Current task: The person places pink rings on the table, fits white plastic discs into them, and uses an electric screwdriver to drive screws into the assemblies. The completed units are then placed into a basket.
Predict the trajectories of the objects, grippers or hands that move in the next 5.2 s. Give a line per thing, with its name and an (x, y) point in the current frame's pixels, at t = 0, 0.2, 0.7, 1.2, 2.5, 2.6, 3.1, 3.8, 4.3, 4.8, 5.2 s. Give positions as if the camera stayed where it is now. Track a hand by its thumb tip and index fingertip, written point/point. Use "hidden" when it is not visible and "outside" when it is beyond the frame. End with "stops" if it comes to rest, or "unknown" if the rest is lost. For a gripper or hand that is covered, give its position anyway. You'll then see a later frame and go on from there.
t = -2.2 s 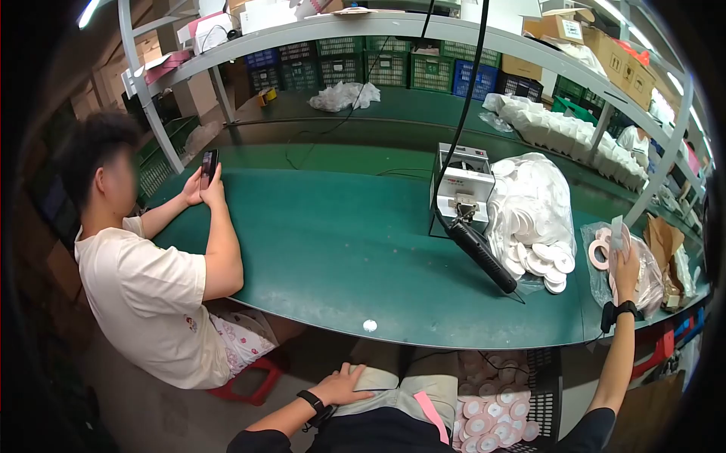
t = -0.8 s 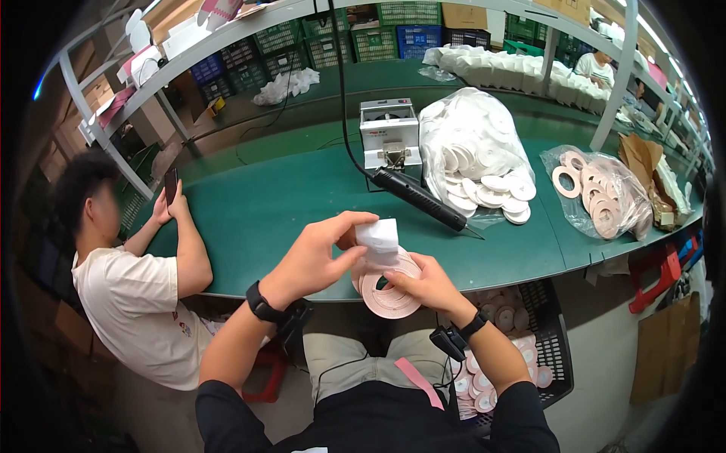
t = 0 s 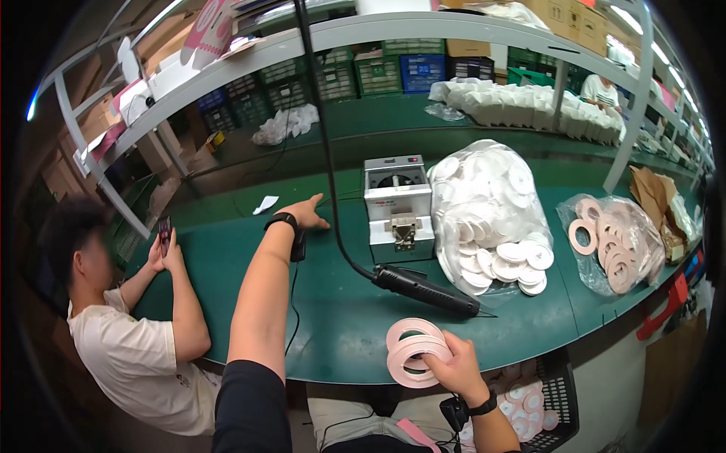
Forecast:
pink ring: (414, 344) (418, 342) (412, 334) (395, 344) (356, 343) stops
pink ring: (416, 358) (421, 356) (424, 350) (437, 337) (430, 349) (430, 349) (423, 347) (410, 348) stops
pink ring: (420, 362) (425, 361) (427, 356) (441, 339) (519, 348) (509, 345) (488, 350) (469, 345) stops
left hand: (328, 228)/(319, 194) (329, 238)/(324, 212) (334, 271)/(338, 246) (379, 387)/(381, 347) (395, 400)/(399, 373) (417, 395)/(425, 371) (408, 377)/(412, 366) (397, 399)/(395, 361) (383, 393)/(382, 356) unknown
right hand: (426, 355)/(426, 344) (429, 352)/(429, 342) (429, 348)/(436, 311) (438, 330)/(432, 308) (522, 348)/(535, 326) (519, 336)/(532, 310) (497, 344)/(504, 314) (447, 382)/(445, 343) (491, 296)/(496, 270) (496, 266)/(495, 252) (509, 236)/(509, 229)

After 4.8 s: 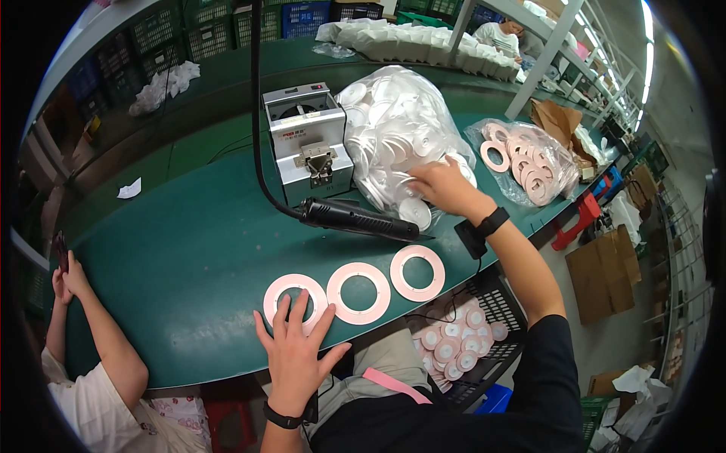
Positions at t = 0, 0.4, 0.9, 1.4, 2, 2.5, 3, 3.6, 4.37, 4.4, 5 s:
white plastic disc: hidden hidden hidden hidden hidden (440, 181) (325, 330) (325, 324) (303, 304) stops
white plastic disc: hidden hidden hidden hidden hidden (444, 190) (335, 336) (341, 325) (370, 301) (370, 300) (373, 296)
white plastic disc: hidden (421, 157) (408, 197) (401, 190) (400, 180) (449, 205) (348, 344) (357, 335) (391, 315) stops
right hand: (416, 189)/(412, 176) (429, 157)/(426, 150) (410, 192)/(415, 186) (397, 186)/(401, 185) (398, 177)/(404, 172) (453, 203)/(452, 200) (353, 337)/(347, 337) (357, 326)/(349, 324) (389, 303)/(368, 288) (389, 302)/(368, 287) (393, 301)/(372, 281)

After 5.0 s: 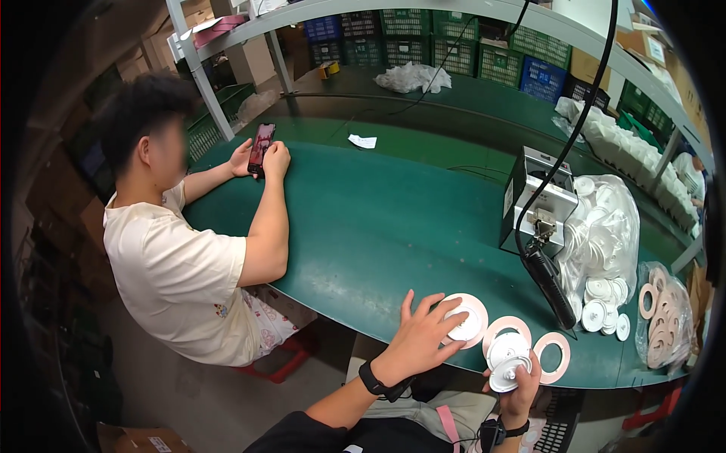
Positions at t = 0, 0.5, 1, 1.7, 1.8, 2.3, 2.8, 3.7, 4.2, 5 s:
white plastic disc: (462, 320) (470, 316) (475, 314) (476, 314) (477, 314) (475, 315) (473, 316) (435, 313) (424, 314) (424, 314)
white plastic disc: (508, 352) (514, 346) (530, 338) (530, 339) (529, 338) (525, 344) (527, 342) (541, 360) (489, 362) (484, 342)
white plastic disc: (510, 374) (516, 368) (533, 357) (533, 359) (531, 358) (526, 364) (529, 362) (533, 384) (513, 384) (545, 356)
left hand: (459, 343)/(464, 312) (465, 340)/(467, 313) (481, 335)/(470, 313) (481, 334)/(469, 314) (481, 334)/(469, 314) (480, 334)/(468, 315) (479, 336)/(466, 315) (451, 333)/(449, 305) (479, 371)/(494, 347) (491, 361)/(494, 344)
right hand: (520, 365)/(514, 341) (526, 360)/(522, 338) (525, 371)/(530, 350) (534, 355)/(531, 343) (534, 356)/(529, 343) (531, 358)/(520, 345) (533, 355)/(524, 344) (550, 373)/(549, 350) (534, 371)/(518, 364) (543, 370)/(568, 345)

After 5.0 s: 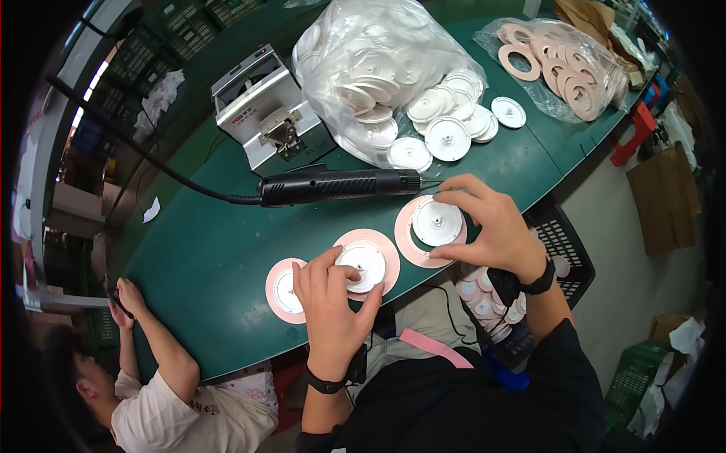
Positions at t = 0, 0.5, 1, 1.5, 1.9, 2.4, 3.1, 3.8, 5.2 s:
white plastic disc: (361, 267) (352, 264) (364, 264) (364, 262) (365, 264) (364, 265) (343, 268) stops
white plastic disc: (438, 222) (438, 222) (442, 224) (432, 228) (435, 233) (430, 233) (407, 244) stops
black electric screwdriver: (340, 186) (340, 186) (340, 186) (340, 186) (340, 186) (340, 186) (332, 186) (279, 19) (265, 27)
left hand: (375, 286)/(353, 277) (366, 289)/(349, 275) (367, 292)/(361, 277) (365, 290)/(359, 276) (364, 292)/(360, 277) (367, 292)/(362, 277) (370, 309)/(354, 277) (396, 306)/(380, 265) (396, 308)/(375, 266)
right hand: (439, 248)/(444, 199) (430, 254)/(439, 199) (433, 249)/(441, 200) (429, 258)/(428, 207) (437, 265)/(422, 213) (437, 265)/(418, 215) (360, 223)/(323, 163) (224, 57)/(233, 25) (215, 62)/(222, 31)

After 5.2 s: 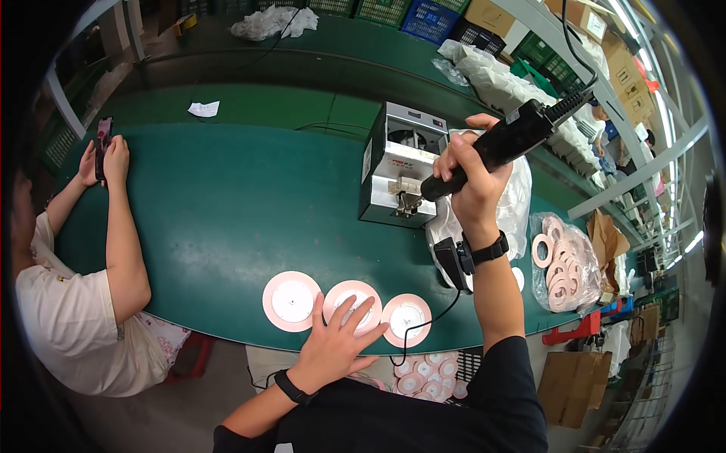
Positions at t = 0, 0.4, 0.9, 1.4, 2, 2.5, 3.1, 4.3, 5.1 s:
black electric screwdriver: (490, 151) (544, 242) (549, 285) (548, 294) (506, 313) (483, 314) (485, 312) (476, 250) (494, 238)
left hand: (375, 360)/(385, 324) (376, 348)/(376, 317) (395, 325)/(397, 308) (396, 326)/(394, 316) (381, 363)/(388, 336) (383, 365)/(391, 336) (384, 365)/(391, 336) (386, 360)/(391, 334) (386, 354)/(390, 330)
right hand: (456, 139)/(469, 115) (574, 236)/(566, 192) (585, 297)/(583, 243) (577, 312)/(579, 258) (472, 315)/(497, 278) (442, 317)/(466, 285) (445, 315)/(469, 286) (438, 249)/(456, 215) (480, 236)/(492, 194)

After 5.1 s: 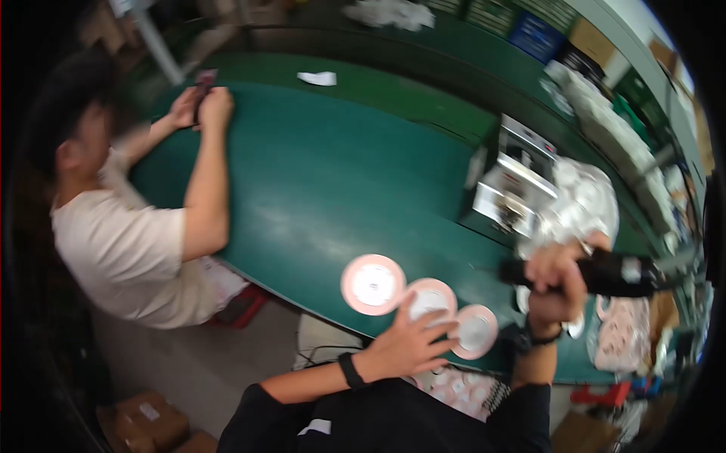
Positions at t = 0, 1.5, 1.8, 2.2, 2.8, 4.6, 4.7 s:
black electric screwdriver: (579, 273) (579, 319) (576, 322) (574, 323) (581, 349) (583, 179) (583, 178)
left hand: (439, 359)/(452, 337) (455, 326)/(451, 319) (456, 329)/(450, 322) (457, 328)/(446, 322) (455, 346)/(449, 331) (437, 365)/(449, 350) (436, 365)/(448, 350)
right hand: (572, 267)/(589, 230) (572, 327)/(586, 287) (569, 331)/(583, 291) (565, 333)/(580, 290) (568, 361)/(589, 319) (562, 164)/(574, 143) (557, 164)/(567, 143)

